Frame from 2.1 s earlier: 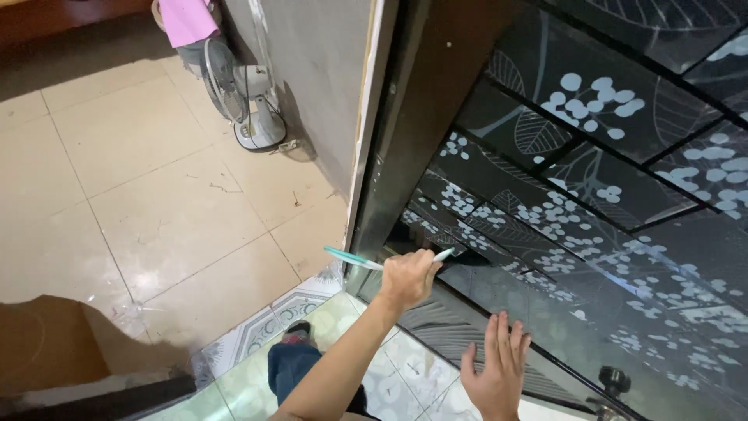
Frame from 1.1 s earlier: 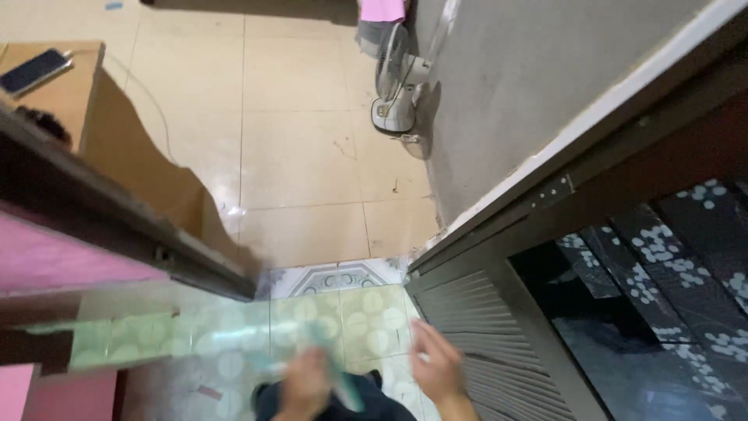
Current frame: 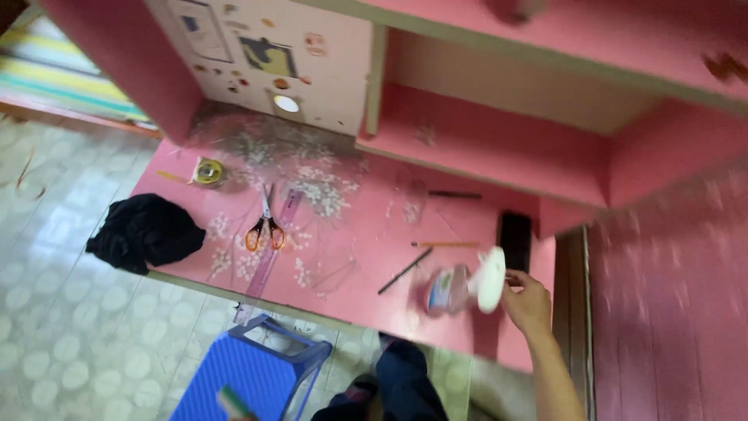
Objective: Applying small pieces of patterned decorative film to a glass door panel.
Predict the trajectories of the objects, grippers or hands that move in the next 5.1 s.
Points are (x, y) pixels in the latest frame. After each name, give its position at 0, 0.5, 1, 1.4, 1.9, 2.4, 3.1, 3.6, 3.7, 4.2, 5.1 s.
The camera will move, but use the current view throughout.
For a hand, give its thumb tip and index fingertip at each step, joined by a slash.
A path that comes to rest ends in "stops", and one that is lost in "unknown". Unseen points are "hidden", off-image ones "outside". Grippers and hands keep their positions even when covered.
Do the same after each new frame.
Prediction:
small patterned film strip: (411, 201) (411, 201) (423, 211) (478, 200) hidden hidden outside outside outside outside outside
right hand: (498, 283)/(501, 274) (415, 215)/(427, 186) (431, 215)/(424, 207) (481, 213)/(497, 205) unknown

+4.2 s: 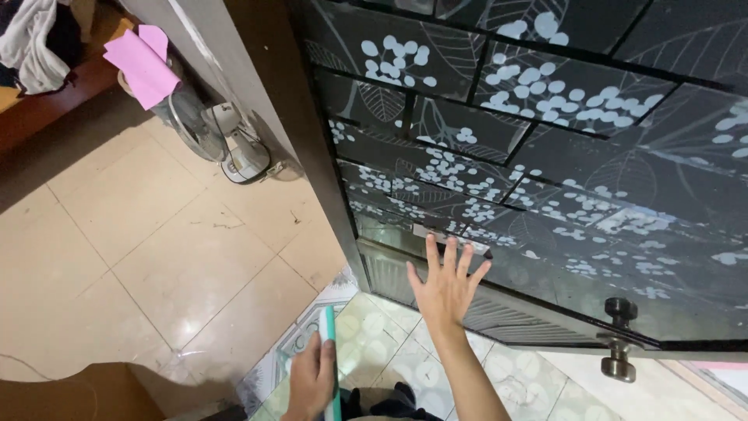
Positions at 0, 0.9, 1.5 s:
green and white squeegee: (331, 360) (390, 286) (392, 269)
left hand: (329, 343)/(327, 361) (431, 276)/(421, 279) (433, 250)/(422, 261)
right hand: (408, 263)/(431, 231) (461, 278)/(475, 248) (470, 278)/(477, 248)

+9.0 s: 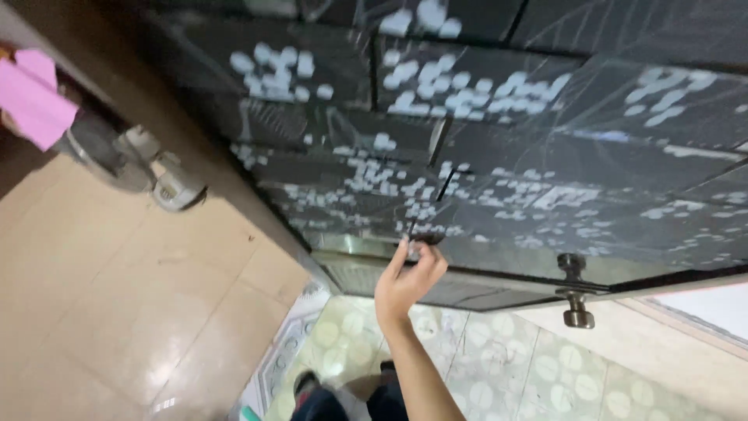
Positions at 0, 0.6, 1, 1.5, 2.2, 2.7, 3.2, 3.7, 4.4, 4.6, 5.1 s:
green and white squeegee: hidden hidden (289, 400) (292, 412) (343, 380) (344, 383) (348, 379) (366, 281) (347, 279) (365, 280) (334, 274)
small patterned film strip: (414, 249) (492, 250) (460, 246) (404, 240) (408, 239) (399, 236) stops
right hand: (403, 243)/(415, 248) (492, 257)/(539, 268) (406, 258)/(464, 255) (360, 253)/(420, 245) (388, 266)/(391, 238) (383, 264)/(384, 238) (378, 265)/(380, 238) (433, 270)/(435, 241) (436, 269)/(429, 242) stops

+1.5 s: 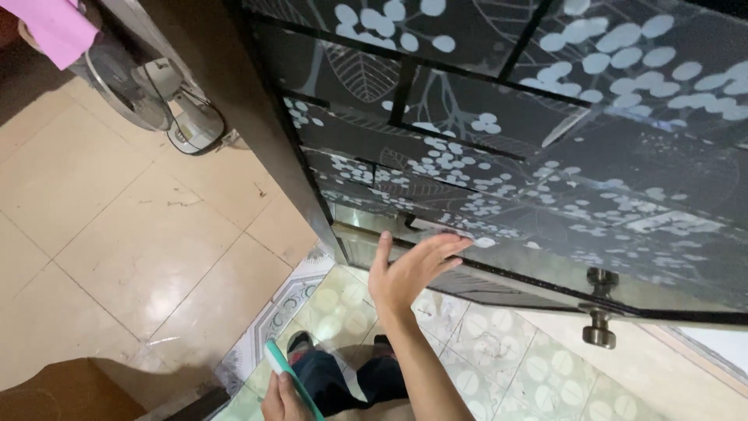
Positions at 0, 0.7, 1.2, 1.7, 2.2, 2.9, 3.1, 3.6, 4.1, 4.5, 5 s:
green and white squeegee: (291, 379) (349, 360) (349, 362) (355, 360) (388, 264) (368, 258) (386, 262) (356, 251) (350, 248) (342, 244) (342, 245)
small patterned film strip: (451, 233) (445, 228) (435, 224) stops
left hand: (279, 373)/(282, 364) (346, 334)/(345, 350) (344, 337)/(340, 355) (352, 336)/(348, 355) (425, 250)/(420, 257) (399, 235)/(392, 249) (431, 246)/(421, 254) (386, 229)/(380, 246) (361, 230)/(360, 246) (363, 221)/(358, 237) (375, 227)/(365, 240)
right hand: (389, 234)/(457, 237) (410, 249)/(420, 222) (406, 247)/(414, 221) (401, 248)/(411, 221) (456, 261)/(465, 232) (459, 260)/(459, 233) (458, 260)/(459, 232) (457, 261)/(458, 234) (458, 259)/(458, 234) (455, 257)/(458, 231) (456, 250)/(468, 237)

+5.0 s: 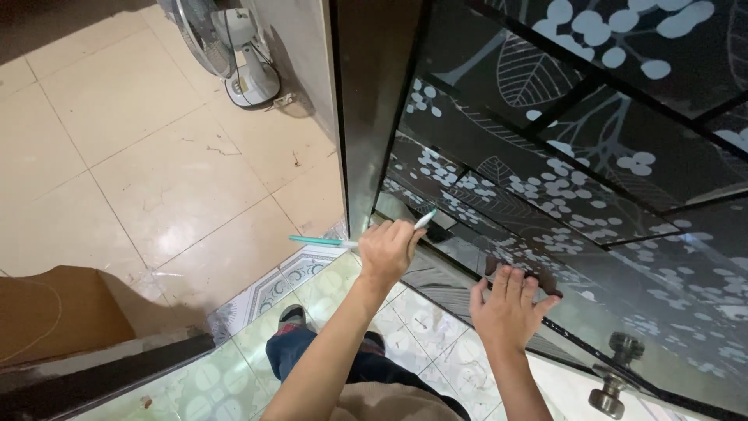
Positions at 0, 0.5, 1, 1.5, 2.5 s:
green and white squeegee: (386, 239) (386, 244) (388, 244) (394, 247) (441, 268)
left hand: (424, 231)/(408, 240) (433, 233)/(413, 244) (436, 234)/(416, 246) (441, 242)/(423, 248) (492, 269)/(470, 275)
right hand: (488, 276)/(510, 267) (487, 275)/(509, 267) (487, 276)/(509, 265) (483, 284)/(510, 257) (496, 313)/(524, 285)

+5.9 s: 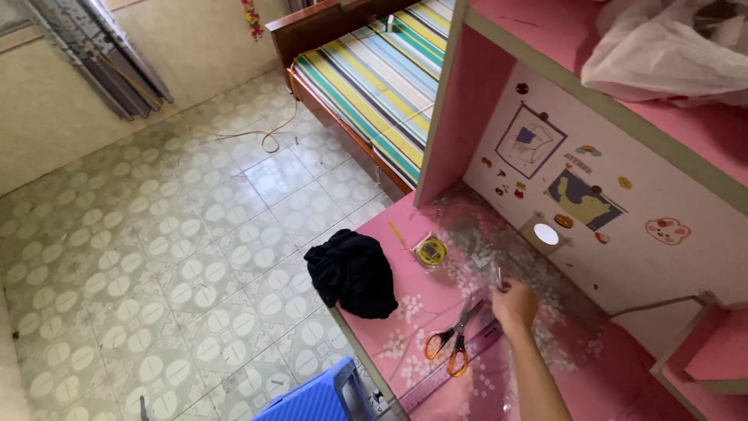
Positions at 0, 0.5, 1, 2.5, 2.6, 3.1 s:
larger translucent patterned film piece: (496, 278) (528, 259) (472, 403) outside outside outside
right hand: (494, 286)/(499, 282) (543, 295)/(546, 286) outside outside outside outside

